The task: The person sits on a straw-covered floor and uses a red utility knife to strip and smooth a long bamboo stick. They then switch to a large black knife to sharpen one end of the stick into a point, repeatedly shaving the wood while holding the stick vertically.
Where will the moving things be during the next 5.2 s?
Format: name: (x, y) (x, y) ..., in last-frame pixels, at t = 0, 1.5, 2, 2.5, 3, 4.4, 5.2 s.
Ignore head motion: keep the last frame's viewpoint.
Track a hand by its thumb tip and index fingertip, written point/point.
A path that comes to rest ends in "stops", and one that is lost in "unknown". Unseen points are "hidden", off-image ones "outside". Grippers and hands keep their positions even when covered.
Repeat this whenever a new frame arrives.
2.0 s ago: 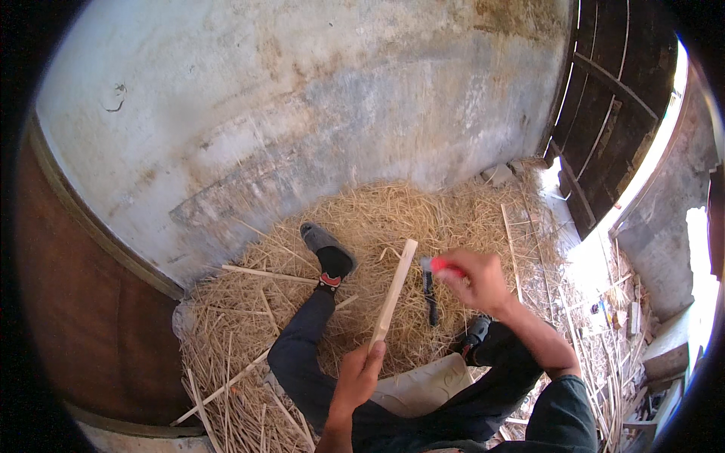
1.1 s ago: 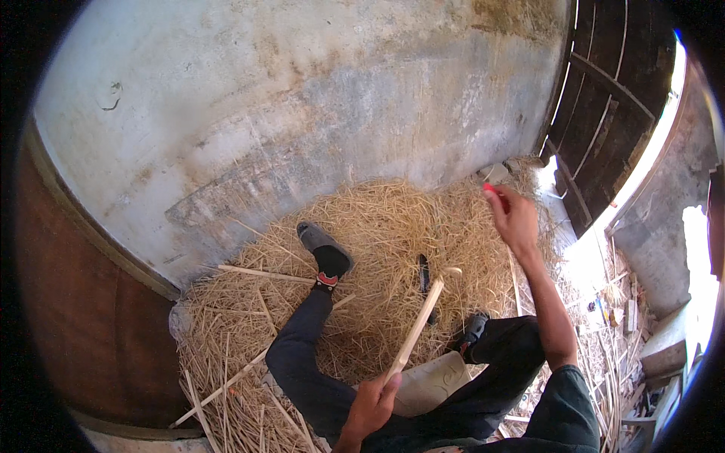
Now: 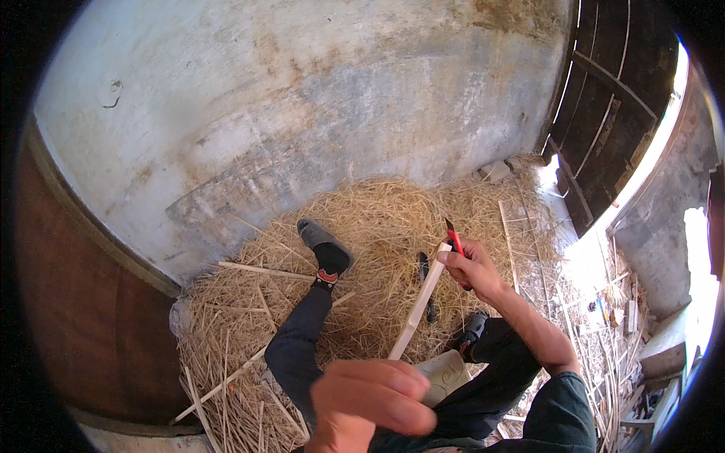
long bamboo stick: (415, 317) (416, 327) (417, 289) (415, 276) (434, 321) (313, 216) (374, 279)
red utility knife: (455, 245) (473, 238) (478, 239) (432, 289) (509, 184) (481, 237) (498, 223)
left hand: outside (402, 314)/(408, 308) (394, 329)/(402, 352) (396, 330)/(393, 338) (402, 357)/(400, 364) (186, 308)/(207, 281) (236, 351)/(246, 331)
right hand: (440, 255)/(438, 260) (459, 239)/(445, 243) (470, 251)/(465, 237) (429, 301)/(430, 280) (500, 192)/(502, 185) (474, 209)/(462, 216) (486, 206)/(493, 210)

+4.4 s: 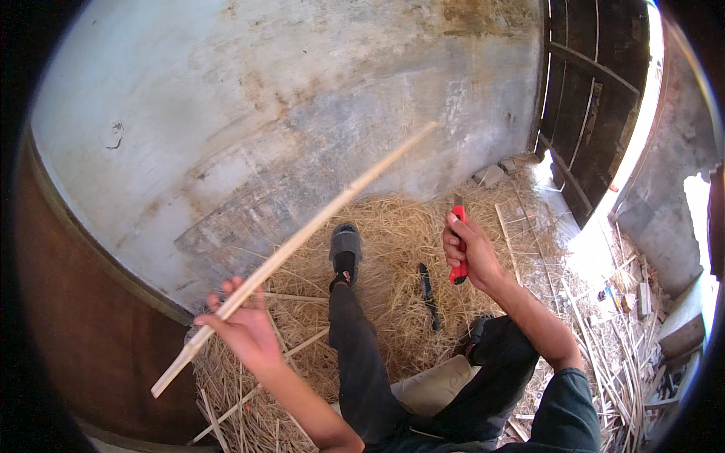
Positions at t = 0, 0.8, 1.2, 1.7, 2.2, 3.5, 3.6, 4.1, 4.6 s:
long bamboo stick: (304, 236) (366, 290) (371, 293) (405, 291) (407, 286) (381, 265) (372, 267) (374, 269) (384, 270)
red utility knife: (459, 240) (458, 215) (449, 211) (486, 201) (468, 207) (428, 322) (419, 329) stops
large black knife: (428, 297) (428, 297) (428, 297) (428, 297) (428, 297) (428, 297) (428, 297) (415, 283) (410, 283)
left hand: (195, 322)/(214, 298) (246, 365)/(254, 346) (260, 369)/(280, 349) (322, 383)/(337, 384) (373, 362)/(371, 357) (347, 350)/(358, 362) (345, 351)/(356, 363) stops
right hand: (453, 214)/(444, 222) (469, 210)/(477, 214) (462, 203)/(450, 203) (494, 189)/(482, 190) (459, 194)/(446, 200) (442, 316)/(446, 310) (438, 320)/(442, 311) (426, 316)/(435, 312) (419, 320)/(430, 309)

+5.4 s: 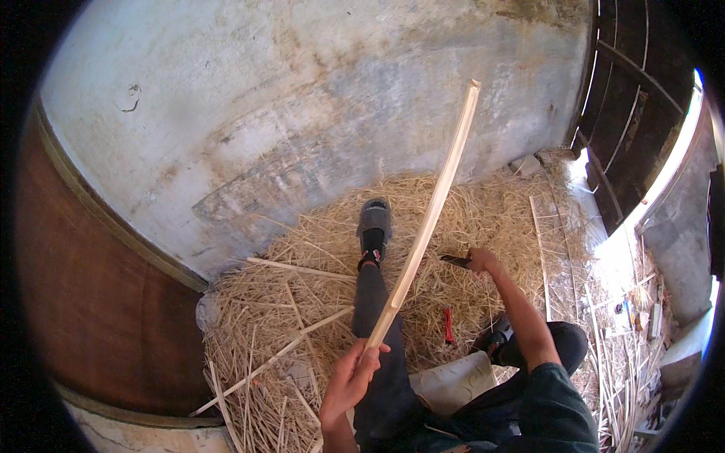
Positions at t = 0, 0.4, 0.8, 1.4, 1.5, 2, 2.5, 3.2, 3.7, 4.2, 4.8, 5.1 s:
long bamboo stick: (417, 251) (413, 252) (418, 255) (416, 274) (420, 284) (426, 292) (425, 289) (452, 290) (463, 291) (462, 292) (414, 273) (368, 221)
large black knife: (459, 262) (491, 207) (521, 144) (459, 225) (449, 244) (456, 259) (583, 184) (545, 177) (557, 180) (597, 194) (584, 207) (566, 209)
left hand: (374, 349)/(385, 349) (382, 342)/(391, 340) (383, 346)/(389, 351) (382, 357)/(380, 364) (383, 361)/(379, 368) (385, 369)/(390, 375) (368, 377)/(371, 381) (411, 349)/(417, 343) (418, 360)/(411, 333) (331, 383)/(323, 366) (226, 334)/(217, 326) (148, 227)/(153, 216)
right hand: (467, 266)/(471, 262) (498, 216)/(507, 212) (528, 194)/(531, 179) (478, 249)/(486, 237) (478, 243)/(488, 232) (478, 267)/(485, 251) (581, 190)/(584, 195) (526, 186)/(517, 189) (539, 178)/(537, 183) (597, 170)/(594, 169) (580, 189)/(578, 191) (544, 211)/(542, 213)

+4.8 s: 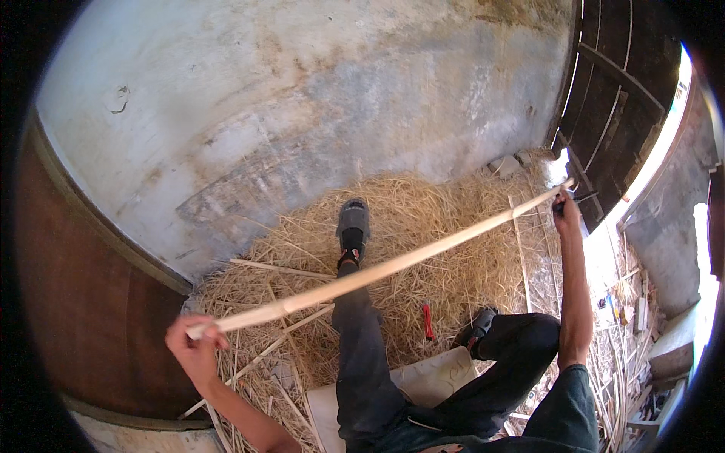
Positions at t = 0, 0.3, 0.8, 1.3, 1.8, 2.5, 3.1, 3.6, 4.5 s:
long bamboo stick: (391, 266) (346, 216) (378, 175) (459, 175) (468, 181) (458, 175) (445, 170) (443, 182) (443, 183)
large black knife: (563, 203) (542, 204) (504, 184) (513, 237) (517, 213) (454, 269) (459, 267) (463, 257) (450, 269)
left hand: (211, 324)/(203, 316) (141, 218)/(146, 209) (338, 92)/(344, 84) (470, 91)/(483, 84) (485, 88)/(478, 85) (466, 71)/(457, 82) (440, 60)/(427, 87) (415, 85)/(407, 99) (427, 82)/(416, 101)
right hand: (561, 187)/(559, 188) (525, 208)/(523, 210) (518, 203)/(502, 218) (512, 291)/(485, 295) (506, 276)/(474, 277) (455, 293)/(444, 304) (461, 292)/(449, 299) (469, 278)/(456, 287) (455, 290)/(449, 303)

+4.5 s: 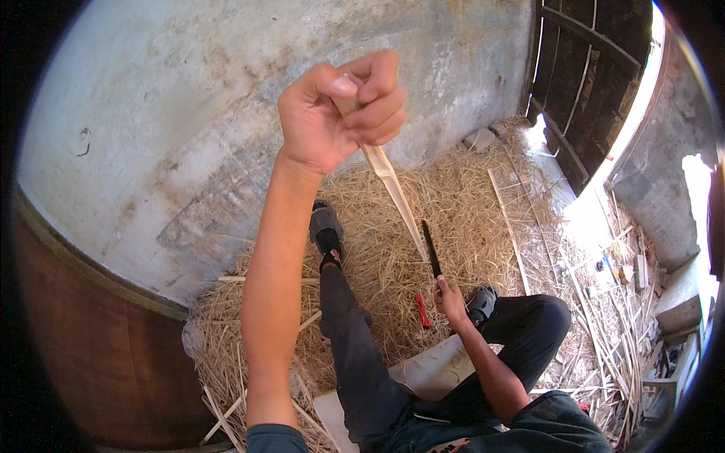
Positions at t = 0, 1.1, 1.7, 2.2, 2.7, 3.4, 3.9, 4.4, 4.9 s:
long bamboo stick: (391, 181) (382, 180) (372, 183) (370, 187) (363, 189) (367, 192) (362, 191) stops
large black knife: (433, 256) (445, 215) (469, 210) (480, 205) (453, 211) (463, 213) (491, 204) (449, 218) (423, 247)
left hand: (353, 70)/(347, 94) (327, 53)/(330, 105) (311, 60)/(322, 106) (313, 64)/(318, 112) (300, 70)/(303, 118) (298, 71)/(299, 123) (292, 73)/(297, 123) stops
right hand: (441, 278)/(437, 291) (455, 246)/(446, 264) (460, 252)/(447, 267) (469, 241)/(455, 255) (460, 241)/(446, 255) (454, 247)/(442, 258) (464, 242)/(453, 249) (454, 249)/(441, 263) (435, 260)/(427, 274)

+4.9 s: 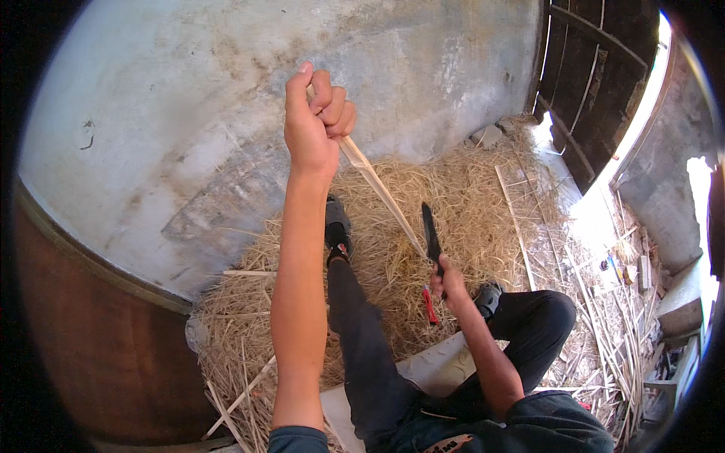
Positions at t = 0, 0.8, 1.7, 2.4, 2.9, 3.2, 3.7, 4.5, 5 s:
long bamboo stick: (376, 181) (371, 163) (384, 172) (393, 180) (386, 182) (395, 177) (392, 183) (362, 186) (379, 181)
large black knife: (433, 241) (440, 262) (426, 259) (440, 218) (449, 212) (440, 285) (457, 238) (423, 263) (433, 247)
left hand: (307, 66)/(310, 112) (287, 57)/(319, 78) (345, 52)/(344, 73) (354, 53)/(345, 105) (347, 63)/(334, 111) (356, 54)/(343, 100) (352, 67)/(337, 112) (311, 84)/(304, 125) (332, 76)/(324, 117)
right hand: (445, 255)/(437, 269) (440, 283)/(432, 297) (444, 265)/(435, 280) (448, 247)/(444, 256) (456, 246)/(449, 255) (436, 290)/(432, 303) (449, 263)/(443, 273) (425, 284)/(428, 291) (434, 273)/(438, 274)

